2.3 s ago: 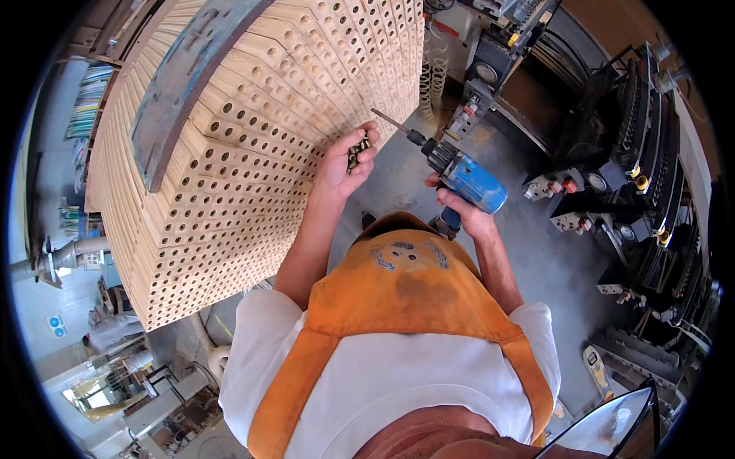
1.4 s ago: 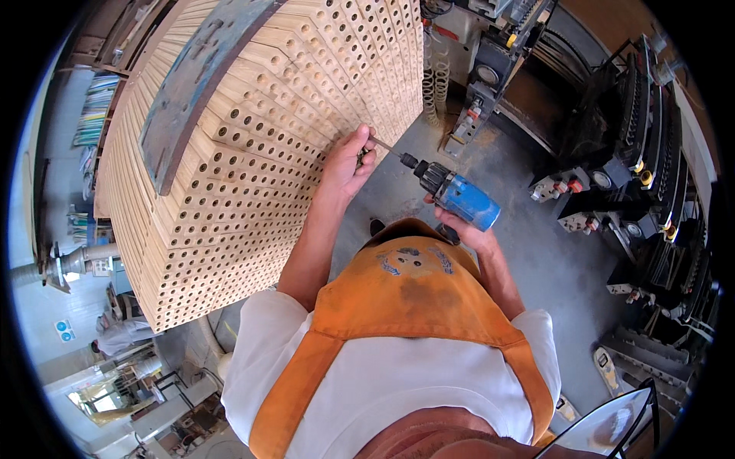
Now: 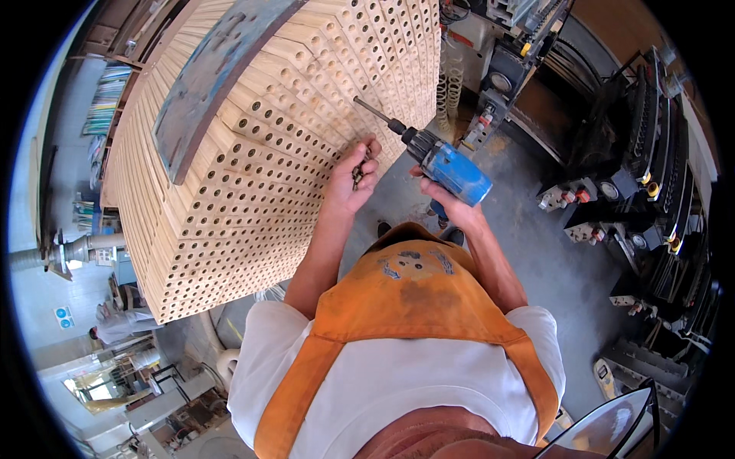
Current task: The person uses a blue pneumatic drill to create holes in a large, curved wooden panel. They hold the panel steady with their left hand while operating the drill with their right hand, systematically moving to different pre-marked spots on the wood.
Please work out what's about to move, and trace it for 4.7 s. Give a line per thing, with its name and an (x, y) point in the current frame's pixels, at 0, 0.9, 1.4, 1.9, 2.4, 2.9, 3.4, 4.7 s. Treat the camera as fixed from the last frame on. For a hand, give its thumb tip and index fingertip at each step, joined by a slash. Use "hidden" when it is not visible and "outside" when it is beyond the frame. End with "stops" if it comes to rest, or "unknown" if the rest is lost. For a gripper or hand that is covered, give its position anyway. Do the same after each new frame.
blue pneumatic drill: (448, 168) (456, 179) (436, 175) (455, 188) (439, 185) (443, 178) (435, 181) (426, 192)
handful of brass threaded inserts: (359, 171) (359, 146) (369, 182) (342, 164) (349, 153) (380, 208) (368, 227) (346, 180)
left hand: (357, 138)/(370, 141) (349, 116)/(365, 114) (371, 158)/(381, 156) (330, 136)/(347, 136) (338, 123)/(355, 124) (383, 188)/(396, 188) (376, 209)/(389, 213) (348, 153)/(363, 150)
right hand: (422, 183)/(420, 166) (427, 196)/(424, 181) (410, 192)/(409, 173) (429, 207)/(425, 186) (413, 202)/(410, 185) (415, 196)/(411, 181) (406, 197)/(405, 181) (402, 205)/(401, 183)

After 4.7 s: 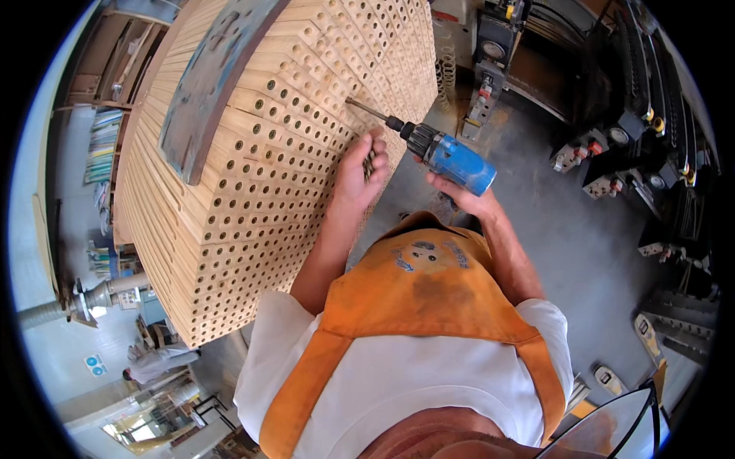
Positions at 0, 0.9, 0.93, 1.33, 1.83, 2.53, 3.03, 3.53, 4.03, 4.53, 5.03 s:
blue pneumatic drill: (452, 160) (501, 137) (510, 127) outside (556, 96) (465, 135) (456, 146) (454, 144) (487, 156) (470, 167) (460, 152)
handful of brass threaded inserts: (369, 164) (367, 128) (370, 128) (371, 125) (367, 130) (362, 137) (369, 156) (396, 190) (356, 170) (362, 150) (361, 147)
left hand: (365, 136)/(380, 131) (348, 105)/(358, 98) (349, 103)/(359, 97) (353, 99)/(362, 91) (351, 105)/(362, 96) (350, 109)/(358, 103) (363, 131)/(374, 124) (392, 167)/(404, 164) (343, 141)/(360, 139) (347, 122)/(363, 117) (344, 121)/(358, 116)
right hand: (431, 178)/(426, 155) (481, 153)/(477, 131) (484, 136)/(480, 112) outside (522, 101)/(510, 56) (445, 159)/(435, 142) (436, 168)/(427, 149) (433, 167)/(427, 149) (468, 183)/(455, 166) (443, 189)/(436, 172) (432, 175)/(425, 163)

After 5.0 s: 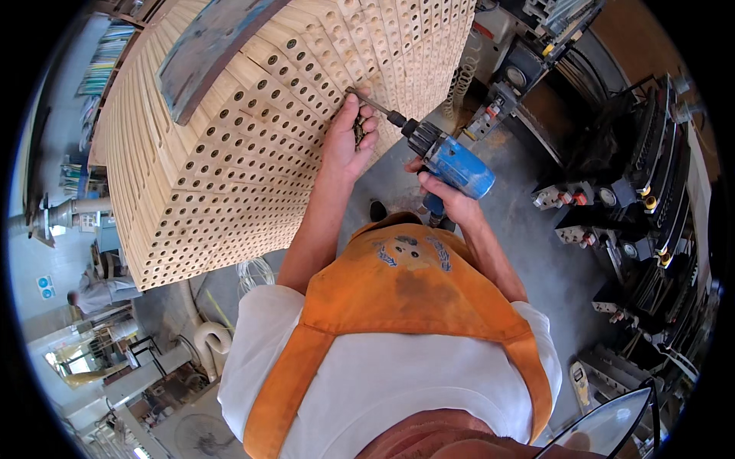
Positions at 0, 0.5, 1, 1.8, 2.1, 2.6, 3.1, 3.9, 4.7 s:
blue pneumatic drill: (454, 164) (441, 167) (466, 171) (460, 197) (452, 184) (446, 175) (457, 169) (466, 164) (470, 180)
handful of brass threaded inserts: (358, 129) (371, 176) (343, 163) (363, 143) (352, 128) (372, 176) (384, 202) (371, 150) (368, 120)
left hand: (350, 98)/(366, 98) (375, 154)/(390, 150) (334, 135)/(349, 133) (356, 110)/(373, 105) (347, 93)/(365, 83) (374, 145)/(389, 150) (390, 181)/(402, 184) (365, 121)/(375, 115) (366, 87)/(383, 87)
right hand: (419, 177)/(416, 163) (416, 182)/(416, 165) (438, 196)/(432, 174) (429, 207)/(430, 182) (416, 191)/(417, 168) (413, 184)/(414, 165) (423, 178)/(421, 163) (431, 181)/(429, 167) (437, 186)/(438, 165)

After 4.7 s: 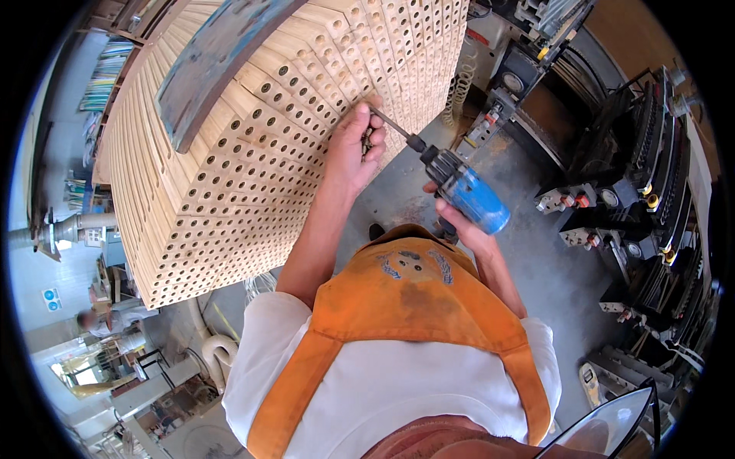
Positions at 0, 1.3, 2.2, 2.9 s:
blue pneumatic drill: (469, 195) (485, 183) (476, 164) (465, 161)
handful of brass threaded inserts: (366, 139) (358, 153) (375, 124) (395, 180)
left hand: (363, 106)/(379, 105) (354, 117)/(369, 122) (367, 91)/(381, 84) (398, 155)/(411, 161)
right hand: (436, 202)/(436, 181) (458, 203)/(453, 187) (444, 174)/(438, 157) (435, 171)/(433, 157)

